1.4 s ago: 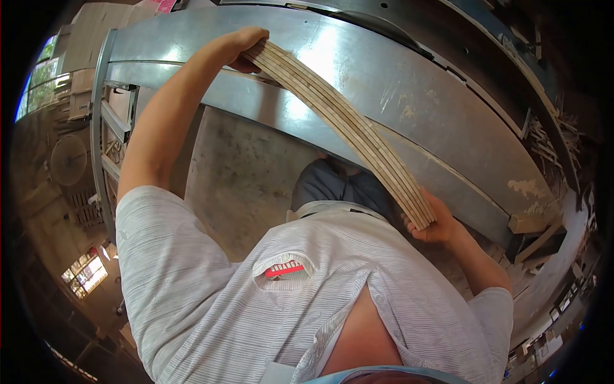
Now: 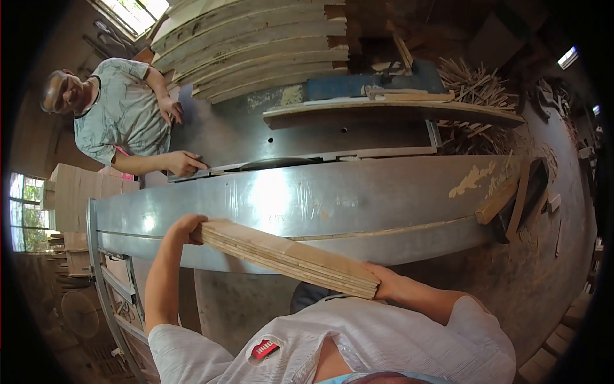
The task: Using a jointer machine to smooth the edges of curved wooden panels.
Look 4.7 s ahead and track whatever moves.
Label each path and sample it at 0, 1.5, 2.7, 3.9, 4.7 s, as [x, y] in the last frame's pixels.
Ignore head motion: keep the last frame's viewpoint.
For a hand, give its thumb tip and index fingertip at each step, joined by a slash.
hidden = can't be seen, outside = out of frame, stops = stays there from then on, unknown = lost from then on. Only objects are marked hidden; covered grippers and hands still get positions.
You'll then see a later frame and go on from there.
stack of light wooden panels: [286, 257] [323, 256] [439, 192] [396, 132] [396, 131]
left hand: [207, 218]/[206, 224] [240, 276]/[249, 258] [373, 216]/[377, 199] [369, 145]/[372, 158] [370, 139]/[367, 153]
right hand: [364, 262]/[350, 271] [436, 232]/[425, 219] [510, 180]/[501, 170] [453, 123]/[443, 129] [466, 142]/[463, 142]

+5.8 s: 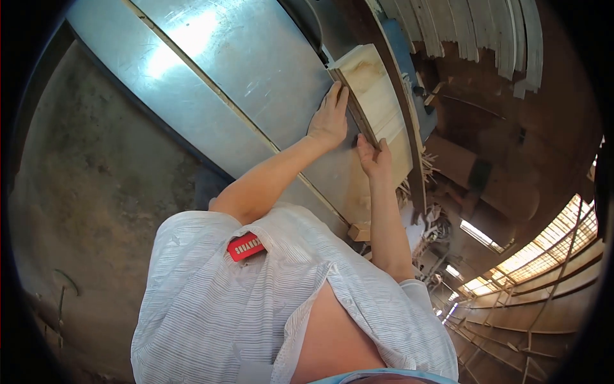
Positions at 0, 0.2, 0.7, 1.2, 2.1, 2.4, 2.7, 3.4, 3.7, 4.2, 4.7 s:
stack of light wooden panels: [377, 108] [374, 99] [369, 96] [385, 111] [386, 118] [381, 102] [371, 86] [365, 70] [353, 61] [356, 55] [341, 41]
left hand: [344, 116]/[343, 88] [345, 120]/[346, 91] [345, 121]/[346, 93] [347, 116]/[342, 85] [360, 103]/[333, 82] [350, 82]/[320, 60] [357, 91]/[326, 76] [357, 88]/[321, 73] [349, 79]/[318, 58] [349, 90]/[339, 68] [343, 84]/[332, 67]
right hand: [387, 139]/[368, 136] [387, 138]/[372, 137] [387, 140]/[373, 139] [377, 143]/[363, 144] [390, 161]/[380, 165] [383, 148]/[374, 153] [372, 131]/[366, 139] [368, 117]/[358, 125] [359, 108]/[352, 116] [358, 105]/[347, 104] [356, 134]/[349, 126]

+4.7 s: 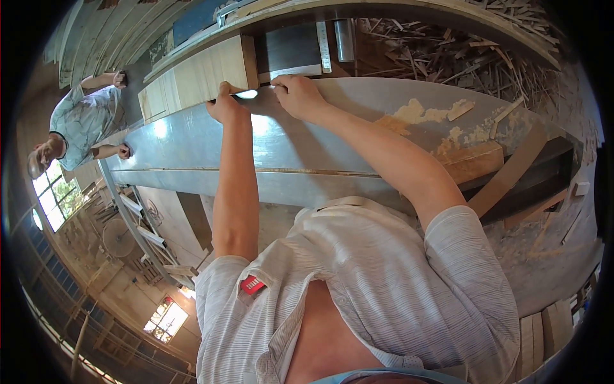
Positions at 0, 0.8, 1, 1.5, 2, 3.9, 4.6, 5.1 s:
stack of light wooden panels: [192, 79] [194, 79] [189, 84] [179, 85] [176, 87] [126, 112] stops
left hand: [226, 83]/[214, 86] [227, 80]/[216, 86] [234, 76]/[219, 85] [224, 79]/[211, 94] [219, 83]/[207, 93] [232, 153]/[221, 149] [225, 147]/[219, 141] [260, 189]/[254, 179]
right hand: [279, 88]/[275, 86] [279, 84]/[273, 81] [271, 60]/[249, 54] [233, 47]/[209, 57] [224, 51]/[195, 62] [89, 100]/[90, 103] [339, 246]/[342, 233] [377, 257]/[378, 252]

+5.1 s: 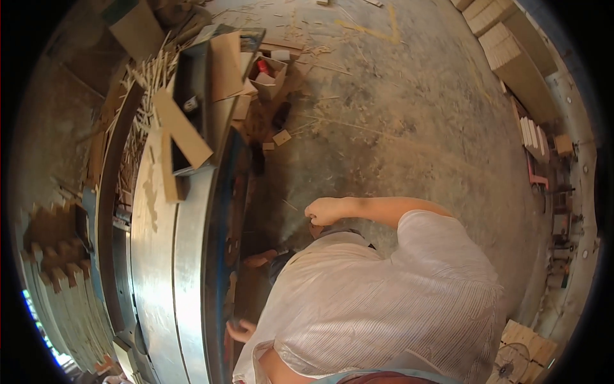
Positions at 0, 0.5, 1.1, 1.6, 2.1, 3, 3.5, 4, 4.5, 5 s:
left hand: [238, 322]/[226, 322] [273, 256]/[264, 248] [323, 123]/[320, 119] [293, 130]/[289, 134] [305, 73]/[304, 78] [314, 23]/[308, 28] [316, 3]/[313, 7] outside outside [322, 12]/[320, 19]
right hand: [316, 221]/[315, 220] [331, 187]/[328, 184] [398, 160]/[397, 159] [395, 101]/[394, 103] [407, 82]/[407, 85] [386, 16]/[385, 19] outside/[377, 3] outside outside outside

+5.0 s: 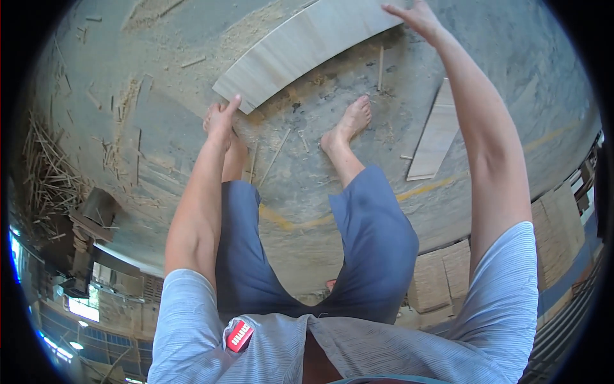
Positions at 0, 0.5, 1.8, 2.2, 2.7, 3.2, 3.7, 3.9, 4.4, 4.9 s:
stack of light wooden panels: [305, 40] [307, 45] [257, 314] [197, 381] [233, 369] [232, 351] [219, 340] [214, 339] [185, 330] [152, 322]
left hand: [236, 100]/[219, 105] [238, 85]/[231, 93] [146, 316]/[132, 266] [176, 374]/[160, 349] [252, 366]/[244, 353] [258, 351]/[256, 341] [250, 348]/[251, 340] [247, 348]/[247, 340] [215, 339]/[211, 331] [169, 332]/[166, 325]
right hand: [382, 7]/outside [380, 7]/outside [447, 308]/[465, 233] outside outside/[183, 378] [194, 363]/[191, 349] [184, 341]/[182, 329] [180, 339]/[178, 327] [154, 327]/[155, 319] [129, 317]/[129, 308]

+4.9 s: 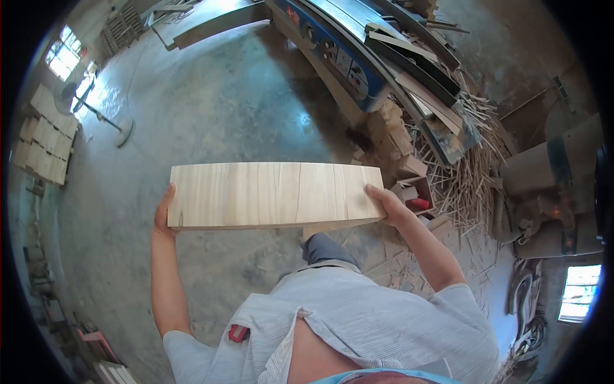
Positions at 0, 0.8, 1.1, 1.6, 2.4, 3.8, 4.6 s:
stack of light wooden panels: [276, 195] [283, 30] [298, 21] [317, 11] [332, 11] [331, 8] [332, 5]
left hand: [169, 183]/[188, 178] [234, 5]/[243, 13] outside/[262, 5] outside outside outside outside
right hand: [368, 184]/[360, 189] [357, 50]/[353, 62] [355, 43]/[352, 52] [358, 27]/[356, 37] [359, 23]/[364, 37] [362, 27]/[367, 37] [363, 22]/[366, 29]

